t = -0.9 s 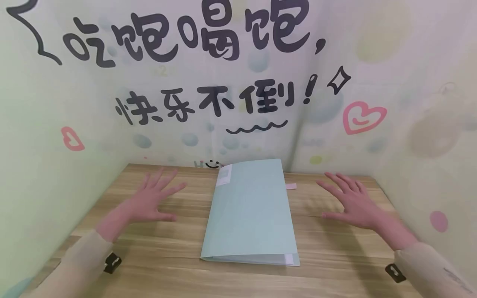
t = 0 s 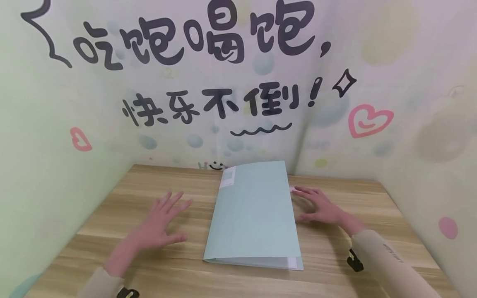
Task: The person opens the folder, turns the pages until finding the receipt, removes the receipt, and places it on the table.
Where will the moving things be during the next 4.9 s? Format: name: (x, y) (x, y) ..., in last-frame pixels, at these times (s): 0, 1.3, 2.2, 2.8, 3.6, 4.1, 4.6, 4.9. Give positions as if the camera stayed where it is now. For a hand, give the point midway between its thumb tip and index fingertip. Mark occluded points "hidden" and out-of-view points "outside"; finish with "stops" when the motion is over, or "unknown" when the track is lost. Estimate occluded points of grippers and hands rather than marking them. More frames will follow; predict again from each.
light blue folder: (253, 215) (256, 216) (251, 210) (237, 214) (217, 210) (212, 211) stops
left hand: (189, 218) (241, 242) (232, 240) (206, 227) (154, 208) (128, 211) (122, 220) (127, 226)
right hand: (295, 205) (291, 208) (287, 209) stops

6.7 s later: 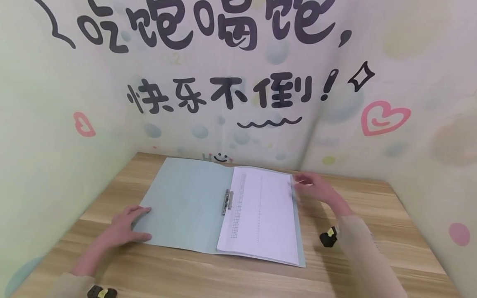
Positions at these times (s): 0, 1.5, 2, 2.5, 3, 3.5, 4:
white page with sideways heading: (260, 214) (259, 213) (260, 211) (261, 209) (262, 206) (254, 200) (235, 197)
right hand: (293, 182) (287, 186) (286, 179) (287, 172) (287, 165) (268, 150) (242, 142)

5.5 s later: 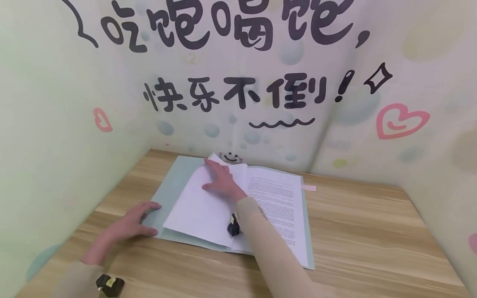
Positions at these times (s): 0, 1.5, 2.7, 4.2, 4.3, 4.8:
left hand: (160, 220) (177, 220) (181, 223) stops
right hand: (203, 172) (203, 191) (254, 168) (299, 185) (299, 185) (297, 188)

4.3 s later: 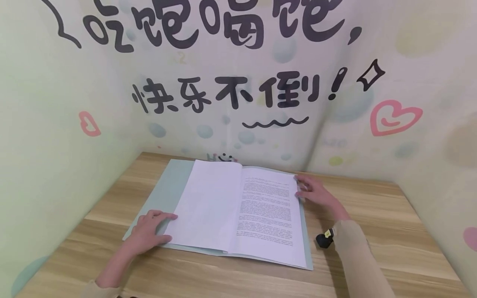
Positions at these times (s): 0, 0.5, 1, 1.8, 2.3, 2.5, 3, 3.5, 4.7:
white page with dense text: (268, 214) (267, 214) (268, 213) (268, 213) (270, 211) (270, 210) (269, 206) (258, 199) (213, 201)
right hand: (294, 185) (292, 188) (293, 187) (293, 184) (295, 178) (294, 177) (291, 166) (274, 148) (210, 150)

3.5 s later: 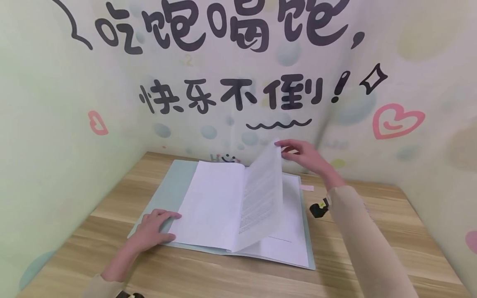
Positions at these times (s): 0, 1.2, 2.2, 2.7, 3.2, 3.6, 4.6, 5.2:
white page with dense text: (262, 199) (217, 200) (203, 206) (206, 207) stops
left hand: (178, 227) (173, 228) (169, 222) (170, 221) (171, 222) (170, 225) (174, 227) (174, 227)
right hand: (277, 149) (214, 150) (199, 174) (198, 182) (196, 195) (197, 195) (203, 184) (233, 171)

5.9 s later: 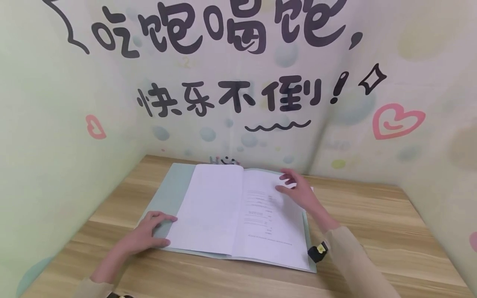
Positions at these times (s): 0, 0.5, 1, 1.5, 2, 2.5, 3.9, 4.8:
white page with sparse text: (271, 218) (271, 218) (271, 218) (270, 217) (269, 216) (270, 216) (268, 213) (253, 207)
right hand: (277, 178) (296, 189) (295, 197) (296, 198) (294, 196) (289, 192) (288, 178) (269, 156)

